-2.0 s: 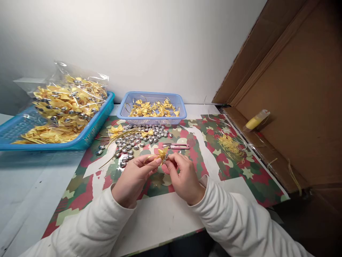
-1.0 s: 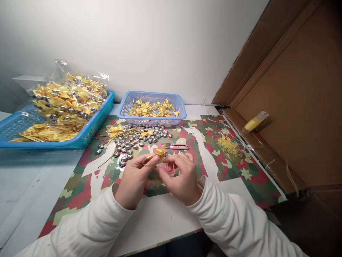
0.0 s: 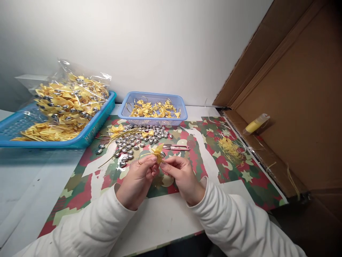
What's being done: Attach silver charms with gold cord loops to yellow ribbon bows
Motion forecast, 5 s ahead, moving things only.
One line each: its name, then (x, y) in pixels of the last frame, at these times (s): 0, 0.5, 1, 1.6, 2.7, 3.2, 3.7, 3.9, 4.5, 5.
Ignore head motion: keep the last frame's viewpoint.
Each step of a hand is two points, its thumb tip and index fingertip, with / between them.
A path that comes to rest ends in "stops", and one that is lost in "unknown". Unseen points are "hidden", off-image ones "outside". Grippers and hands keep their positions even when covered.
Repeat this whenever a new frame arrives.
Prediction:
yellow ribbon bow with silver charm and gold cord: (158, 153) (158, 153) (164, 162) (166, 164) (165, 166) (167, 168) (166, 169) (167, 166) (168, 166) (166, 170)
left hand: (160, 157)/(155, 163) (160, 156)/(155, 166) (162, 162)/(163, 166) (163, 166)/(161, 168) (164, 167)/(163, 174) (165, 170)/(163, 175) (164, 168)/(162, 174) (165, 165)/(163, 174) (167, 169)/(164, 173) (162, 169)/(162, 174)
right hand: (159, 163)/(162, 168) (174, 155)/(172, 157) (168, 161)/(163, 162) (171, 156)/(167, 158) (167, 155)/(167, 159) (175, 147)/(176, 150) (176, 147)/(176, 151) (178, 145)/(178, 149) (178, 145)/(179, 149) (174, 153)/(173, 156)

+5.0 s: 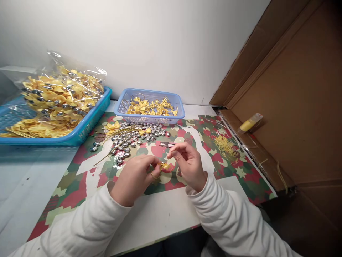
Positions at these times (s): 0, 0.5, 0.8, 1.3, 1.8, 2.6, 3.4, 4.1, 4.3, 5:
yellow ribbon bow with silver charm and gold cord: (164, 167) (164, 166) (161, 168) (156, 171) (156, 175) (156, 175) (158, 174) (158, 178) stops
pink thread snips: (168, 145) (168, 145) (173, 145) (171, 143) (169, 155) (169, 157) (170, 157) (173, 154) (171, 154) (169, 146)
left hand: (159, 166)/(160, 171) (159, 165)/(168, 163) (165, 157)/(163, 166) (163, 155)/(165, 158) (163, 157)/(163, 163) (164, 158)/(163, 153) (164, 160)/(163, 166) (167, 160)/(166, 165) (167, 159)/(163, 173) (166, 157)/(167, 162)
right hand: (172, 150)/(171, 153) (168, 152)/(166, 155) (172, 145)/(171, 141) (174, 145)/(174, 150) (173, 151)/(180, 162) (170, 152)/(176, 163) (171, 154)/(177, 163) (162, 163)/(159, 157) (164, 160)/(161, 152) (159, 165)/(162, 167)

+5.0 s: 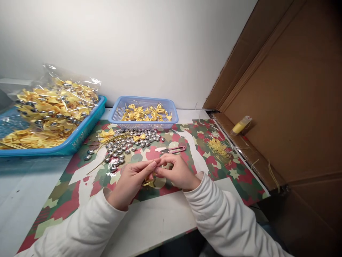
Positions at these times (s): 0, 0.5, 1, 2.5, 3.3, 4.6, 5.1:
yellow ribbon bow with silver charm and gold cord: (150, 183) (151, 182) (150, 184) (144, 172) (150, 172) stops
left hand: (159, 163)/(161, 167) (160, 165)/(161, 170) (160, 165)/(160, 155) (160, 168)/(160, 173) (159, 168)/(156, 176) (154, 165)/(155, 166) (154, 166)/(155, 168)
right hand: (153, 170)/(156, 172) (176, 151)/(174, 153) (159, 167)/(158, 164) (160, 162)/(160, 164) (163, 158)/(161, 162) (158, 163)/(157, 165) (158, 163)/(159, 166)

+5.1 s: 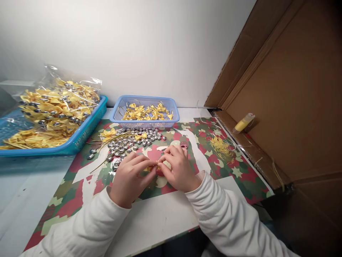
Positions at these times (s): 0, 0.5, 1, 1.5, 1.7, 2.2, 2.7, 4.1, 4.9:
left hand: (156, 165)/(157, 166) (157, 165)/(155, 171) (158, 165)/(158, 171) (159, 165)/(158, 171) (159, 165)/(156, 171) (157, 164)/(154, 171) stops

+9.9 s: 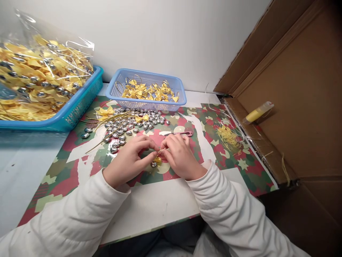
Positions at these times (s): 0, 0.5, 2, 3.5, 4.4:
right hand: (163, 148)/(162, 151) (165, 145)/(164, 148) (157, 155)/(158, 151) (161, 149)/(159, 153) (159, 148)/(159, 155)

